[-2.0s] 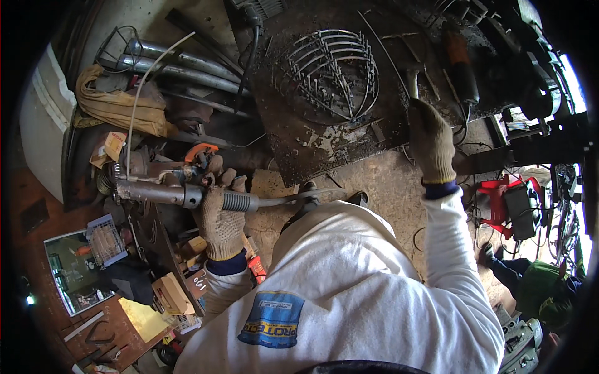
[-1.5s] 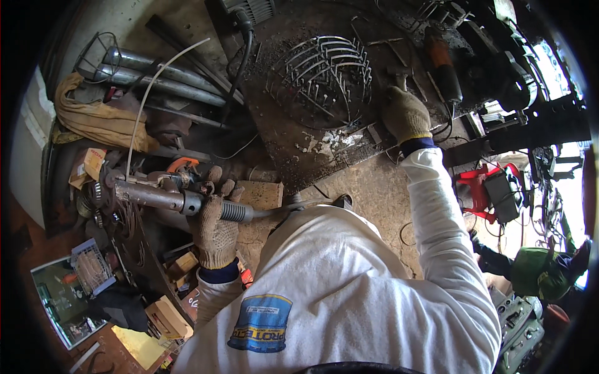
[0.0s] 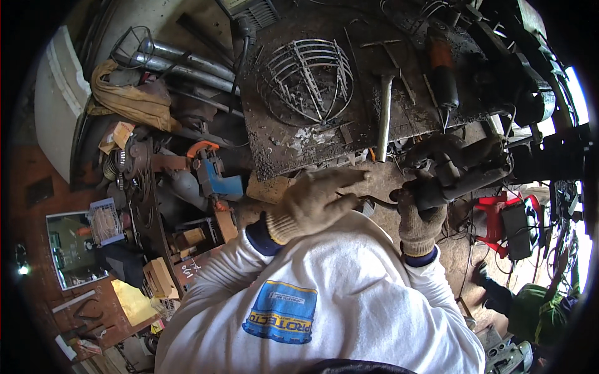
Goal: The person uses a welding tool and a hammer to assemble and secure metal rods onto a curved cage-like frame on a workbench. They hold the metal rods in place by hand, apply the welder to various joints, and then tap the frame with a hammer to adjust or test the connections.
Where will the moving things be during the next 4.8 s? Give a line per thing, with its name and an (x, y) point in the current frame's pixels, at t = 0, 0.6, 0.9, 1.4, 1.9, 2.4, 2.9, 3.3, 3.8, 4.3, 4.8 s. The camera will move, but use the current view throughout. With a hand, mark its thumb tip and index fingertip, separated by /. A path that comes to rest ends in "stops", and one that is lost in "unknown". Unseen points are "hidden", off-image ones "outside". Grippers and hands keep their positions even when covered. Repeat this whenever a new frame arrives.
handheld welding tool with cable: (451, 178) (447, 169) (444, 172) (429, 168) (412, 148) (352, 134) (386, 121) (340, 150) (334, 180) (324, 175) (331, 179)
left hand: (355, 206)/(363, 180) (284, 228)/(283, 221) (281, 266)/(278, 262) (287, 277)/(284, 273) (278, 249)/(275, 247) (202, 216)/(201, 215) (161, 225)/(161, 228) (156, 224)/(156, 228) (152, 222)/(153, 226) stops
right hand: (401, 195)/(418, 170) (414, 192)/(427, 173) (414, 196)/(424, 176) (404, 193)/(413, 174) (391, 168)/(400, 142) (330, 145)/(341, 124) (356, 132)/(373, 116) (316, 164)/(335, 150) (306, 182)/(329, 168) (297, 184)/(321, 168) (303, 187)/(327, 173)

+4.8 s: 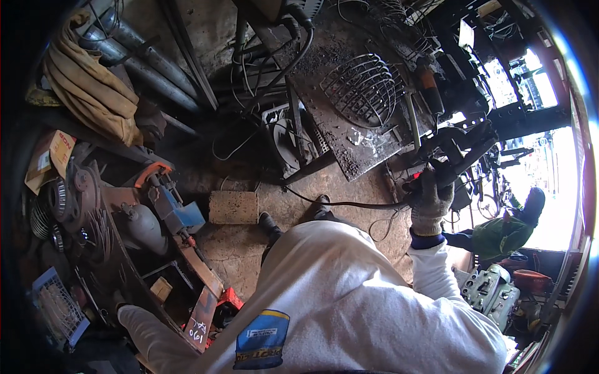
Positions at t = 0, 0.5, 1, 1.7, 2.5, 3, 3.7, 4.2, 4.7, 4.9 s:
handheld welding tool with cable: (452, 161) (445, 169) (441, 162) (435, 132) (444, 172) (463, 176) (461, 160) (463, 150) (454, 135) (452, 134)
curved metal rod: hidden hidden hidden (111, 289) (53, 249) (321, 86) (380, 81) (388, 81) (379, 85) (377, 87)
left hand: (113, 284)/(113, 289) (112, 286)/(113, 291) (111, 283)/(111, 288) (130, 299)/(126, 301) (86, 284)/(84, 274) (296, 139)/(286, 135) (368, 93)/(359, 84) (375, 88)/(369, 81) (367, 93)/(361, 85) (366, 93)/(360, 84)
right hand: (427, 170)/(432, 160) (423, 176)/(427, 166) (419, 170)/(423, 162) (404, 133)/(407, 126) (426, 159)/(427, 152) (445, 180)/(447, 171) (448, 166)/(445, 157) (448, 156)/(445, 147) (444, 146)/(437, 137) (443, 143)/(434, 136)

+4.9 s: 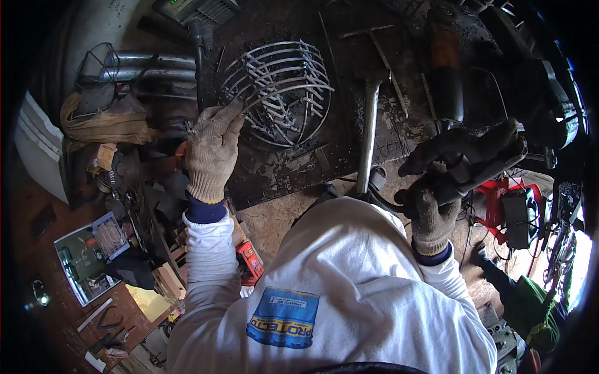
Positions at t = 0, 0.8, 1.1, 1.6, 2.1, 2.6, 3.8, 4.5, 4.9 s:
handheld welding tool with cable: (461, 171) (451, 157) (446, 154) (440, 155) (423, 163) (418, 171) (421, 190) (437, 193) (442, 200)
curved metal rod: (285, 90) (289, 100) (290, 96) (284, 93) (266, 101) (276, 97) (275, 94) (263, 100) (265, 100)
left hand: (240, 116)/(237, 104) (250, 118)/(247, 109) (243, 119)/(239, 108) (249, 112)/(246, 100) (231, 140)/(222, 130) (245, 136)/(235, 130) (246, 128)/(238, 123) (235, 133)/(225, 129) (237, 146)/(228, 138)
right hand: (423, 188)/(427, 165) (419, 181)/(426, 156) (418, 180)/(425, 156) (417, 179)/(424, 155) (424, 180)/(431, 151) (426, 188)/(435, 158) (423, 194)/(432, 169) (431, 193)/(438, 166) (423, 199)/(430, 173)

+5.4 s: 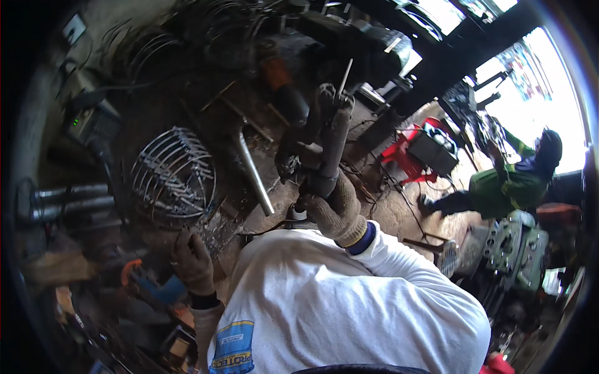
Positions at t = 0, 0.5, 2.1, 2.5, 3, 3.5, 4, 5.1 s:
handheld welding tool with cable: (320, 150) (471, 96) (418, 82) (403, 92) stops
metal-handled hammer: (250, 164) (250, 164) (250, 164) (250, 164) (250, 164) (252, 163) (255, 151) (222, 130)
left hand: (193, 236)/(186, 232) (194, 237)/(188, 232) (199, 233)/(193, 230) (199, 234)/(194, 230) (199, 231)/(193, 228) (181, 236)/(172, 233) (170, 224)/(157, 221) (165, 221)/(158, 219)
right hand: (310, 194)/(312, 163) (455, 97)/(457, 92) (398, 78)/(408, 80) (373, 97)/(386, 94) (262, 164)/(263, 134) (245, 173)/(249, 133) (252, 160)/(257, 128) (215, 153)/(210, 147)

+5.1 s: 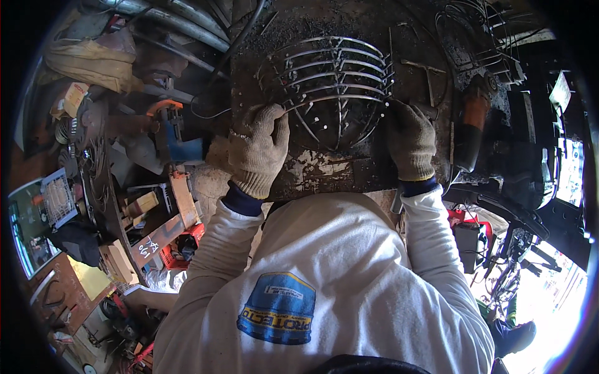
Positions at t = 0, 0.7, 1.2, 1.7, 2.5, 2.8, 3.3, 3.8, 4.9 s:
metal-handled hammer: (423, 114) (423, 114) (423, 114) (423, 114) (423, 114) (423, 114) (423, 114) (419, 141) (365, 53)
curved metal rod: (335, 96) (336, 102) (335, 103) (337, 103) (332, 98) (333, 101) (334, 161) (337, 155) (334, 155)
left hand: (283, 116)/(279, 109) (280, 117)/(278, 107) (280, 124)/(279, 115) (287, 129)/(284, 119) (281, 120)/(273, 112) (282, 119)/(275, 110) (277, 165)/(273, 154) (292, 182)/(290, 170) (295, 178)/(291, 165)
right hand: (389, 111)/(388, 99) (392, 110)/(391, 99) (392, 111)/(391, 102) (393, 107)/(393, 99) (389, 110)/(389, 104) (389, 110)/(389, 104) (418, 143)/(441, 124) (416, 152)/(420, 143) outside/(443, 14)

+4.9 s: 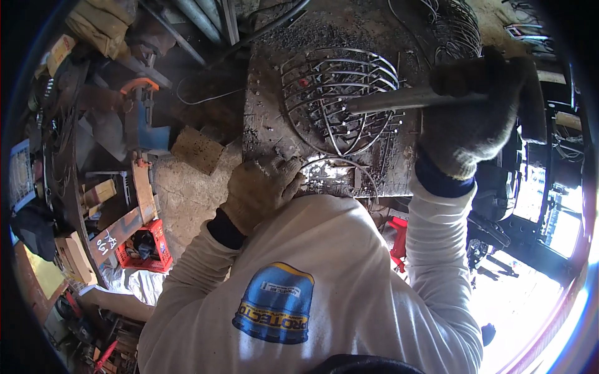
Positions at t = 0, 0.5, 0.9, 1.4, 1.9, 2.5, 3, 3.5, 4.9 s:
metal-handled hammer: (454, 97) (417, 82) (424, 120) (423, 131) (412, 116) (420, 156) (419, 155) (469, 142) (408, 138)
left hand: (298, 178)/(298, 164) (297, 180)/(293, 168) (295, 176)/(297, 163) (297, 167)/(297, 156) (296, 167)/(297, 156) (298, 164)/(293, 152) (300, 168)/(296, 156) (299, 170)/(296, 154) (286, 174)/(285, 160)
right hand: (525, 78)/(497, 88) (424, 49)/(401, 36) (418, 90)/(399, 61) (412, 103)/(398, 76) (384, 81)/(388, 63) (413, 119)/(412, 100) (401, 115)/(416, 101) (472, 99)/(508, 87) (398, 132)/(405, 127)

